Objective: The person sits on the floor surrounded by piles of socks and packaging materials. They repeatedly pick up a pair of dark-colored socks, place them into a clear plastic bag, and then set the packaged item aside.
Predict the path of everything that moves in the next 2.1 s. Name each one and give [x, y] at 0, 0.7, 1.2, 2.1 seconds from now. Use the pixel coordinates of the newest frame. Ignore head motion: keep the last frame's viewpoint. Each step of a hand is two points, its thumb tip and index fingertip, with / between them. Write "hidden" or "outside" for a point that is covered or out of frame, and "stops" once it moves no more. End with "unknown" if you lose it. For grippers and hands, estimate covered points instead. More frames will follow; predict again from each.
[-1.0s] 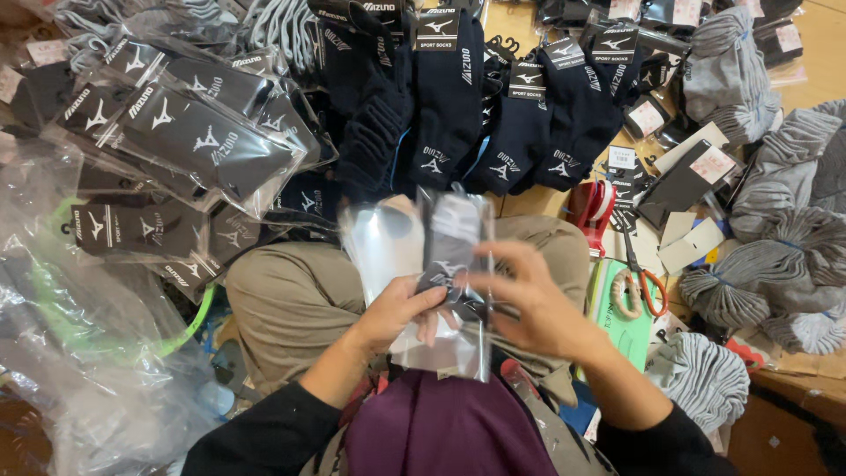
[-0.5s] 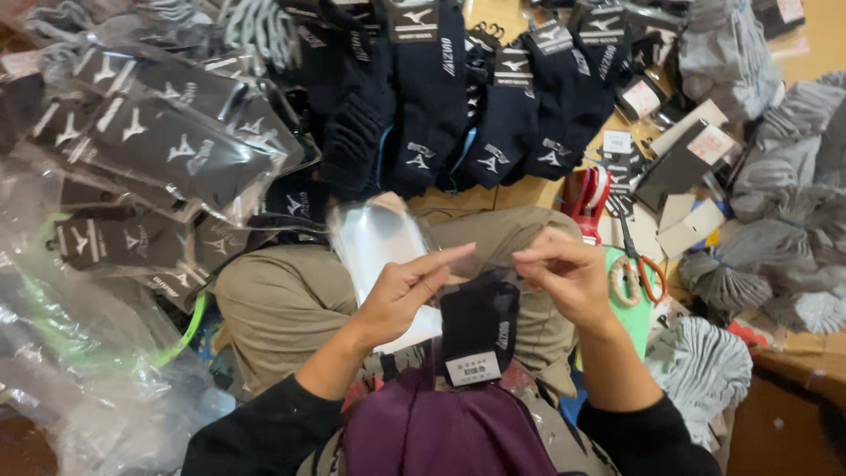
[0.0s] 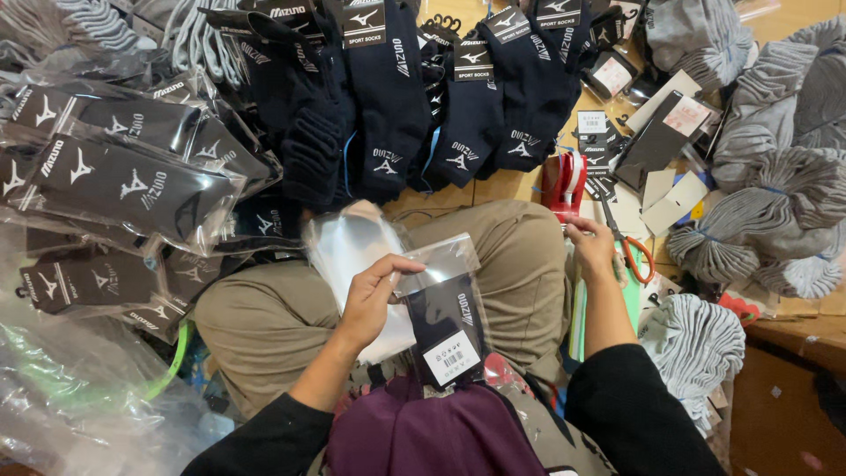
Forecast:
dark socks in clear plastic bag: [444, 317] [446, 307] [197, 181] [157, 101]
left hand: [398, 278]/[423, 274] [420, 283]/[428, 268] [215, 266]/[81, 270] [333, 284]/[329, 298]
right hand: [564, 223]/[567, 215] [537, 240]/[535, 231] [451, 208]/[461, 199] [486, 141]/[484, 138]

